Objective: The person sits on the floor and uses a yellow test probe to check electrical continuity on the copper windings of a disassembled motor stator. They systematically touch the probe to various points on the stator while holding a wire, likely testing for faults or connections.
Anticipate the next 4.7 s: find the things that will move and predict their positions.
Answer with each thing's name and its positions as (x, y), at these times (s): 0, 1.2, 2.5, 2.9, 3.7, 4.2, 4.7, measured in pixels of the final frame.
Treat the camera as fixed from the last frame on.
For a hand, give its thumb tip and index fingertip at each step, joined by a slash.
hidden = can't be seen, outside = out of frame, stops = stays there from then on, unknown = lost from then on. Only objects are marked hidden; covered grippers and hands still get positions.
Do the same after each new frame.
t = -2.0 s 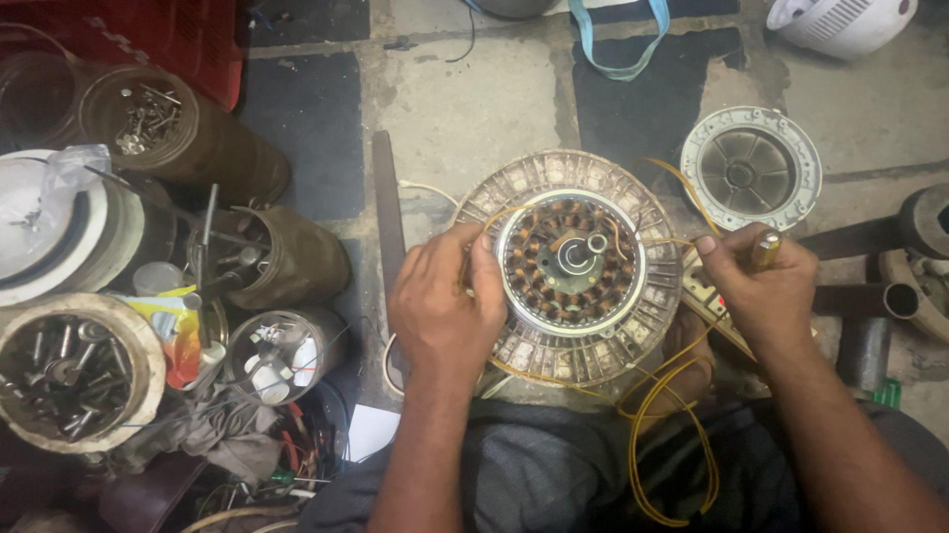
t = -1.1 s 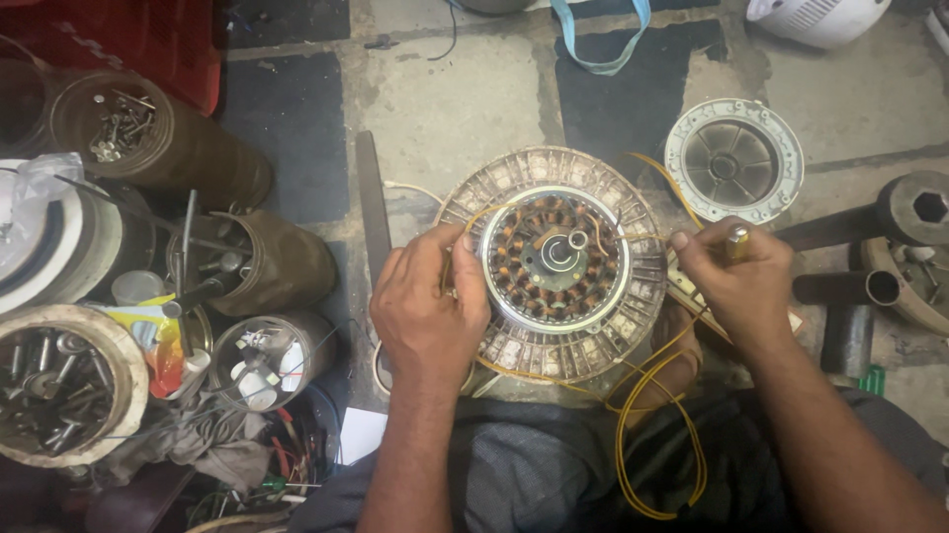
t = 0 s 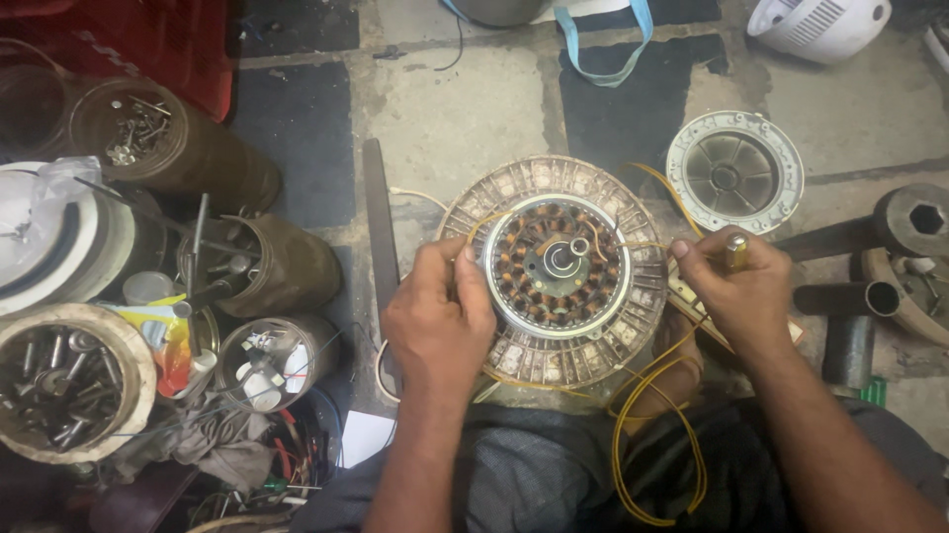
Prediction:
yellow tester screwdriver: (735, 252) (738, 253) (778, 255) (607, 459) (647, 316) (645, 323) (636, 322)
yellow test lead wire: (629, 401) (620, 400) (627, 402) (576, 474) (542, 425) stops
left hand: (466, 253)/(463, 248) (494, 271)/(488, 258) (461, 261)/(451, 244) (527, 406)/(531, 402) (497, 265)/(443, 258) (506, 275)/(456, 262) (504, 276)/(458, 262)
right hand: (679, 248)/(690, 257) (682, 247)/(693, 258) (731, 232)/(727, 257) (586, 424)/(592, 421) (577, 318)/(582, 307) (576, 330)/(581, 323) (571, 332)/(574, 323)

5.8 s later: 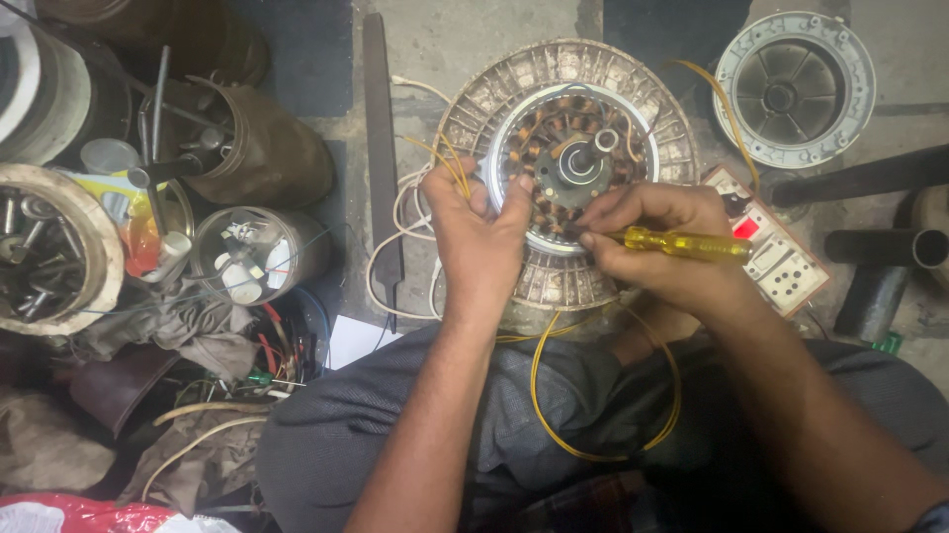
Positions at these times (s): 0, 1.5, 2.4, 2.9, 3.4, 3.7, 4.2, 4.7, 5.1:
yellow tester screwdriver: (675, 244) (672, 247) (594, 370) (608, 355) (769, 297) (753, 252) (736, 255) (713, 257) (710, 257)
yellow test lead wire: (538, 343) (543, 343) (546, 387) (567, 456) (552, 346) (552, 338) stops
left hand: (523, 180)/(471, 160) (523, 179)/(475, 161) (509, 261)/(528, 249) (547, 278)/(546, 268) (403, 215)/(406, 221) (426, 117)/(421, 105) (490, 146)/(485, 133) stops
right hand: (592, 246)/(598, 239) (595, 250)/(600, 240) (553, 325)/(550, 295) (571, 309)/(574, 306) (704, 255)/(687, 263) (698, 232)/(686, 224) (683, 236)/(672, 228) (668, 241)/(658, 232) (664, 239)/(658, 233)

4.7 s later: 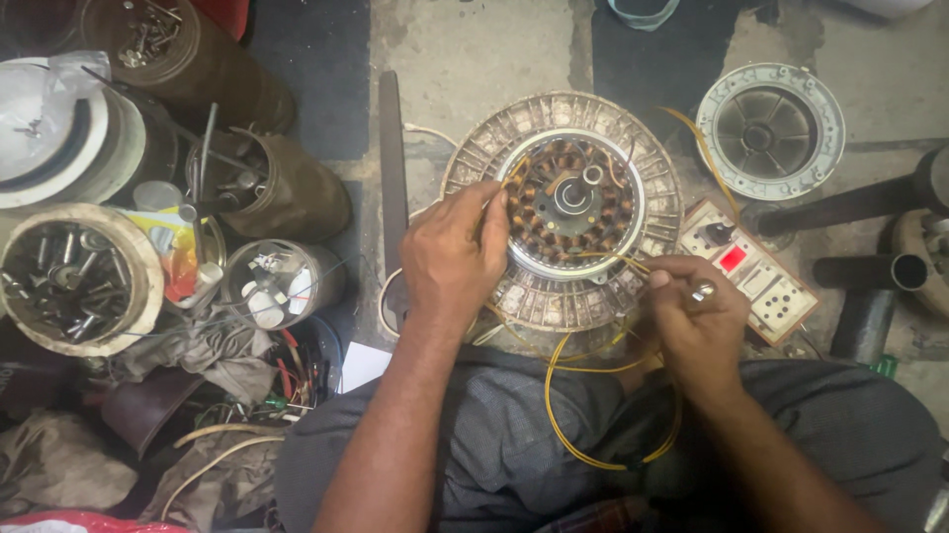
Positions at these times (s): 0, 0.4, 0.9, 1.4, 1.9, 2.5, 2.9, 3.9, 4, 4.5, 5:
yellow tester screwdriver: (698, 293) (696, 293) (690, 291) (692, 291) (697, 289) (688, 289) (677, 300) (616, 354) (616, 353) (628, 347) (645, 332)
right hand: (657, 279)/(648, 271) (654, 277)/(648, 272) (653, 279)/(645, 273) (654, 280)/(649, 272) (657, 278)/(650, 271) (651, 278)/(646, 270) (647, 283)/(644, 276) (618, 310)/(621, 303) (619, 307)/(621, 301) (626, 308)/(631, 297) (639, 302)/(641, 284)

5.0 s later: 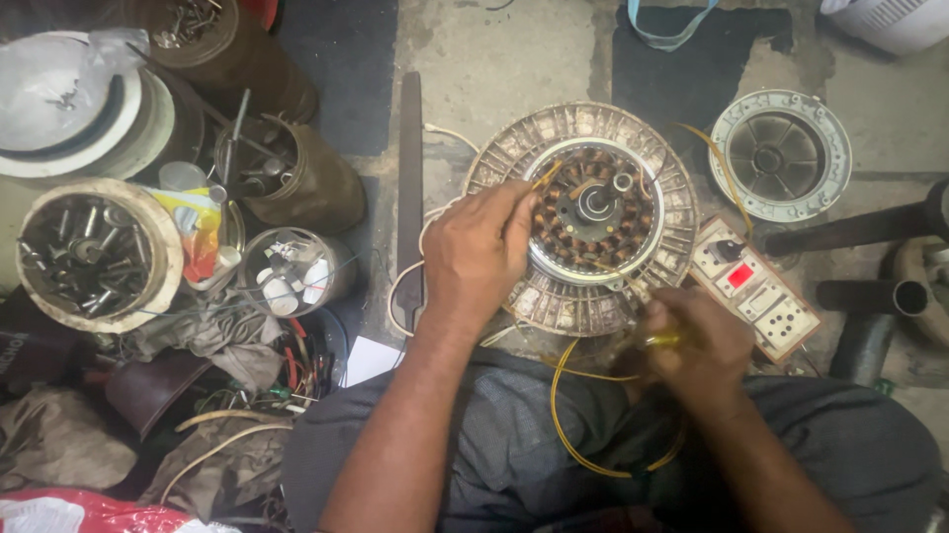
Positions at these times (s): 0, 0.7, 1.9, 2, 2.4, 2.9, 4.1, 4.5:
yellow tester screwdriver: (660, 339) (672, 323) (678, 322) (676, 320) (672, 322) (683, 319) stops
right hand: (655, 309)/(658, 292) (656, 296)/(656, 287) stops

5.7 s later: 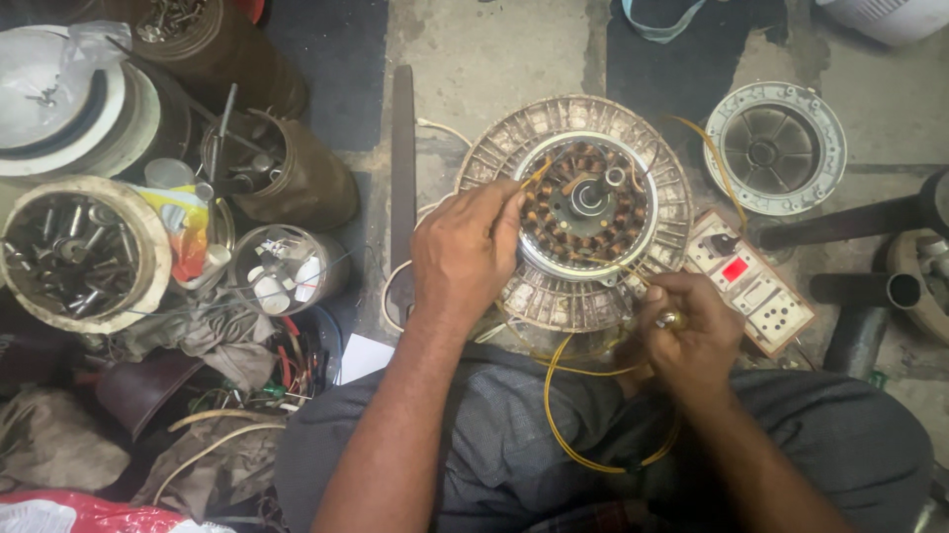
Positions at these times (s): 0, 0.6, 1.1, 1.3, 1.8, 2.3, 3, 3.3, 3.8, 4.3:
yellow tester screwdriver: (667, 320) (663, 314) (709, 323) (651, 333) (543, 328) (633, 353) (682, 89) (712, 88) (756, 91) (859, 154)
yellow test lead wire: (552, 366) (551, 367) (556, 368) (543, 366) (560, 444) (545, 376) (527, 353) (528, 344) (540, 334) (551, 339)
left hand: (516, 200)/(514, 187) (518, 198)/(513, 187) (455, 187)/(456, 179) (475, 242)/(487, 256) (489, 283)/(500, 281) (458, 260)/(479, 264) (507, 167)/(474, 155) (482, 162)/(487, 144) (480, 153)/(480, 150) (465, 151)/(465, 156)
right hand: (653, 289)/(653, 282) (651, 288)/(652, 283) (680, 287)/(681, 288) (603, 313)/(609, 304) (513, 309)/(521, 301) (584, 324)/(578, 308) (604, 112)/(613, 106) (649, 92)/(651, 94) (687, 82)/(688, 83) (787, 133)/(786, 132)

